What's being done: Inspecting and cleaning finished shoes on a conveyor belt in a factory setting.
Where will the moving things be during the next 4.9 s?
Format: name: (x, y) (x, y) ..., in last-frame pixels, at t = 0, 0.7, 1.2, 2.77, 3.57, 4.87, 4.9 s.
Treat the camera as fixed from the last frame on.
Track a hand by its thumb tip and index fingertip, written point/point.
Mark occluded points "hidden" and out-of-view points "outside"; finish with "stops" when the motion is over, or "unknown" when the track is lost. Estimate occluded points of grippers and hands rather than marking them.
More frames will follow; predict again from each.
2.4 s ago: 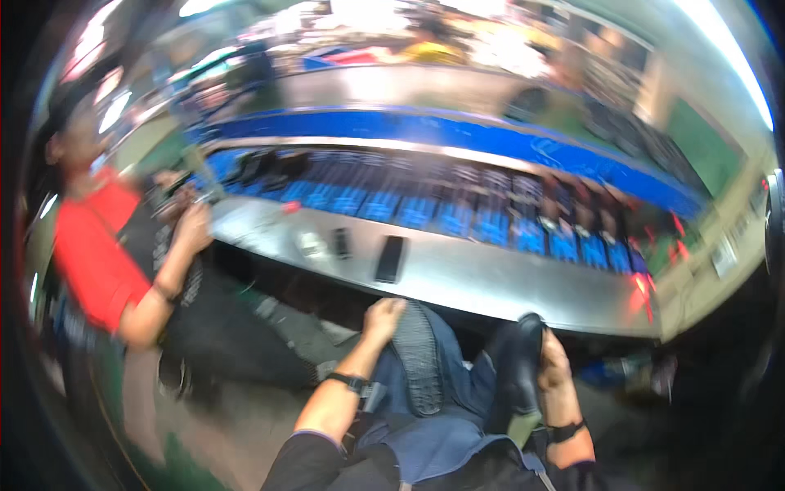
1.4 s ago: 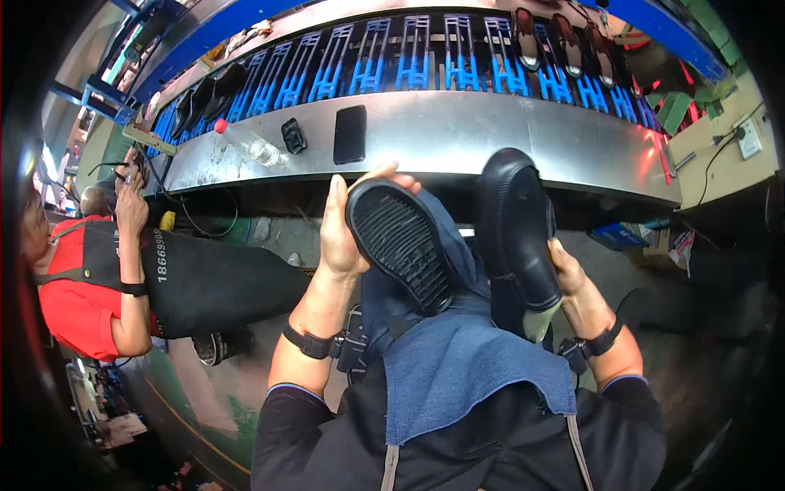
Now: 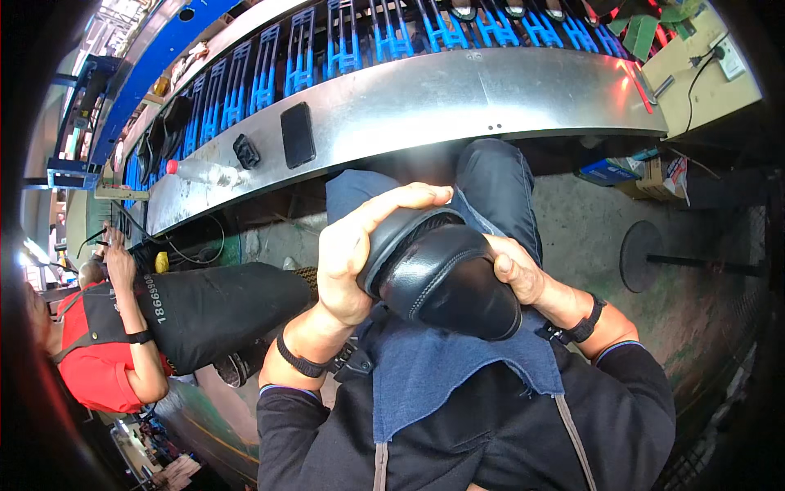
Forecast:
black leather shoe on green last: (451, 282) (452, 284) (472, 288) (497, 218) (390, 259) (435, 231) (439, 222)
black rubber sole: (395, 239) (407, 245) (432, 256) (462, 181) (388, 188) (437, 220) (438, 214)
left hand: (339, 228)/(428, 201) (363, 256)/(437, 201) (424, 321)/(445, 224) (480, 260)/(425, 143) (355, 219)/(363, 156) (368, 171)/(394, 158) (378, 161)/(403, 151)
right hand: (504, 263)/(444, 246) (505, 259)/(455, 258) (513, 262)/(454, 260) (516, 179)/(457, 177) (388, 213)/(377, 143) (420, 149)/(416, 142) (429, 136)/(426, 148)

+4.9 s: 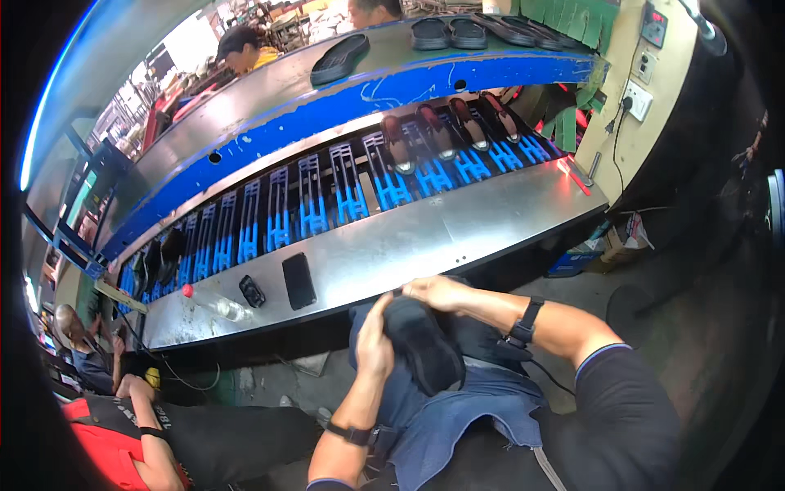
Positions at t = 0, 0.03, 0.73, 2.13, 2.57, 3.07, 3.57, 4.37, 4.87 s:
black leather shoe on green last: (423, 350) (425, 344) (418, 308) (433, 337) (388, 327) (414, 348) (465, 311) (285, 241) (278, 233)
black rubber sole: (423, 341) (424, 337) (440, 347) (439, 358) (361, 270) (394, 303) (451, 331) (286, 246) (279, 240)
black leather shoe on green last: (396, 142) (396, 142) (396, 142) (396, 142) (396, 142) (396, 142) (396, 142) (411, 179) (421, 202)
left hand: (365, 309)/(383, 298) (371, 302)/(389, 293) (436, 378)/(434, 367) (417, 331)/(424, 296) (364, 299)/(342, 262) (410, 323)/(372, 299) (441, 360)/(421, 330) (280, 216)/(264, 208) (322, 79)/(319, 66)
right hand: (402, 289)/(398, 284) (407, 278)/(406, 288) (463, 365)/(461, 350) (433, 325)/(413, 320) (394, 286)/(386, 234) (414, 320)/(411, 285) (512, 271)/(497, 274) (369, 181)/(378, 167) (465, 262)/(464, 231)

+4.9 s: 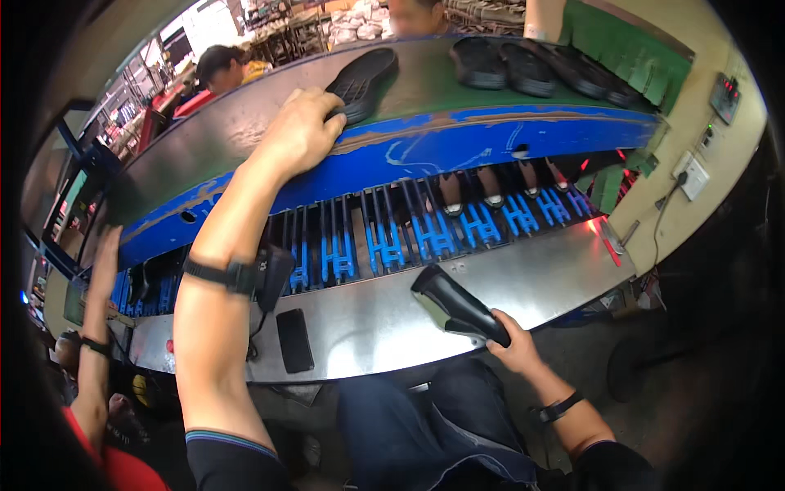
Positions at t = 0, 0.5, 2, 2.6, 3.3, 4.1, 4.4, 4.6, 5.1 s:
black rubber sole: (277, 291) (264, 301) (264, 301) (264, 301) hidden hidden hidden hidden hidden
black leather shoe on green last: (460, 307) (503, 356) outside outside outside outside (508, 468) (506, 469) (500, 474)
black rubber sole: (361, 83) (382, 433) (406, 486) outside outside (432, 468) (457, 435) (455, 442) (461, 444)
left hand: (340, 118)/(338, 96) (456, 484)/(445, 484) (363, 469)/(419, 451) outside/(434, 465) outside/(445, 469) outside/(429, 462) (484, 489)/(456, 445) (467, 481)/(454, 433) (455, 486)/(455, 450)
right hand: (488, 344)/(492, 308) (516, 337)/(525, 298) (483, 473)/(441, 463) (483, 476)/(455, 475) (491, 477)/(458, 477) (494, 457)/(456, 464) (514, 416)/(470, 423) (513, 420)/(470, 429) (508, 430)/(464, 432)

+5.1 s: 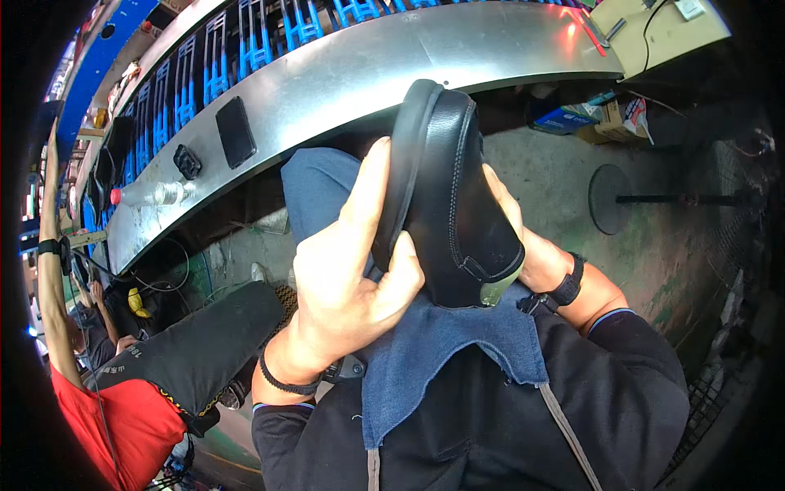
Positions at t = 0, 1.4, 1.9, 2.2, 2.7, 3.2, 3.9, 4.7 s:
black leather shoe on green last: (466, 203) (320, 287) (341, 264) (343, 201) (380, 189) (370, 148) (359, 112) (361, 199)
black rubber sole: (406, 172) (293, 235) (317, 203) (344, 192) (380, 179) (390, 199) (366, 131) (373, 242)
left hand: (400, 240)/(381, 148) (260, 256)/(228, 186) (254, 212)/(302, 176) (294, 151)/(333, 145) (321, 114)/(346, 112) (391, 269)/(394, 258) (352, 138)/(347, 127) (323, 230)/(348, 139)
right hand: (476, 164)/(416, 172) (326, 239)/(251, 206) (383, 266)/(348, 223) (394, 274)/(345, 284) (370, 96)/(361, 109) (434, 243)/(437, 233) (366, 131)/(374, 108) (387, 211)/(340, 180)

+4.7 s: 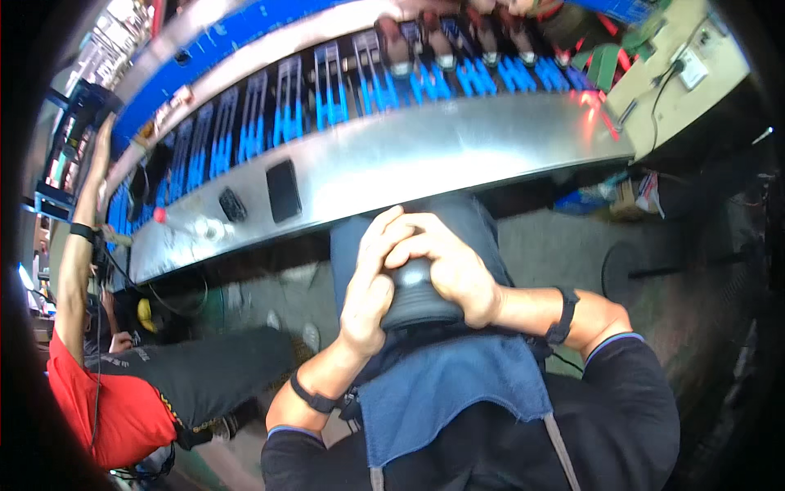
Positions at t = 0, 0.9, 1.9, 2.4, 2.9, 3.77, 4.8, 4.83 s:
black leather shoe on green last: (415, 280) (418, 262) (388, 263) (474, 226) (273, 128) hidden hidden hidden
black rubber sole: (421, 313) (408, 213) (368, 220) (488, 244) (275, 139) hidden hidden hidden
black leather shoe on green last: (394, 45) (394, 45) (394, 45) (394, 45) (440, 79) (476, 110) (457, 117) (457, 117)
black rubber sole: hidden hidden outside outside outside outside (366, 250) (370, 250)
left hand: (386, 300)/(406, 231) (421, 249)/(389, 205) (339, 240)/(359, 223) (462, 261)/(441, 210) (271, 109)/(255, 105) outside (421, 313)/(411, 305) (419, 310)/(412, 302)
right hand: (435, 291)/(398, 262) (410, 238)/(403, 180) (447, 270)/(440, 228) (519, 180)/(496, 183) (373, 77)/(387, 62) (488, 159)/(502, 133) (705, 63)/(703, 45) (707, 64)/(704, 44)

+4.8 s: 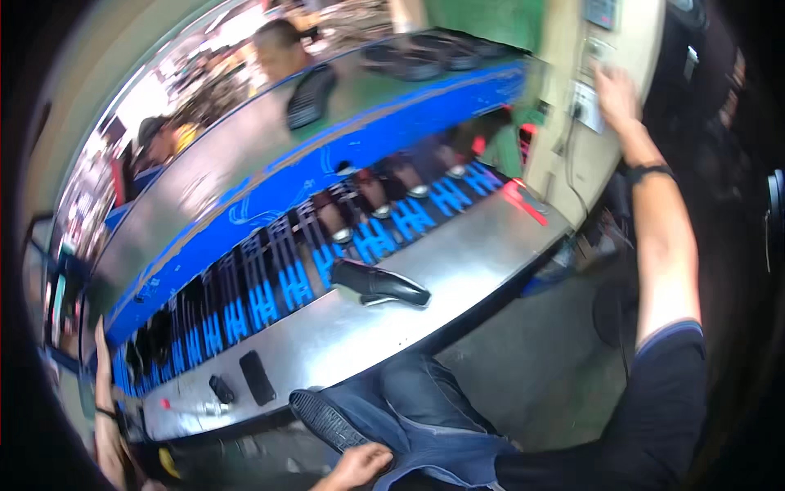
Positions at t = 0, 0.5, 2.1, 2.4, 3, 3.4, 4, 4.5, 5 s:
black leather shoe on green last: (379, 285) (379, 285) (445, 416) (412, 433) (374, 484) (365, 489) outside (384, 481) (400, 451)
black rubber sole: (331, 423) (341, 424) (335, 471) (316, 474) (303, 483) (302, 484) (321, 483) (340, 464) (350, 434)
left hand: (387, 458)/(381, 451) (296, 396)/(299, 392) (284, 449)/(311, 422) (248, 447)/(287, 426) (273, 478)/(320, 447) (276, 488)/(325, 449) outside/(334, 457) outside/(308, 462) (381, 475)/(328, 419)
right hand: (606, 85)/(595, 62) (496, 218)/(498, 193) (469, 415)/(444, 415) (423, 414)/(398, 423) (391, 481)/(363, 459) (390, 479)/(366, 457) (396, 483)/(370, 459) (407, 462)/(389, 455) (418, 423)/(373, 438)

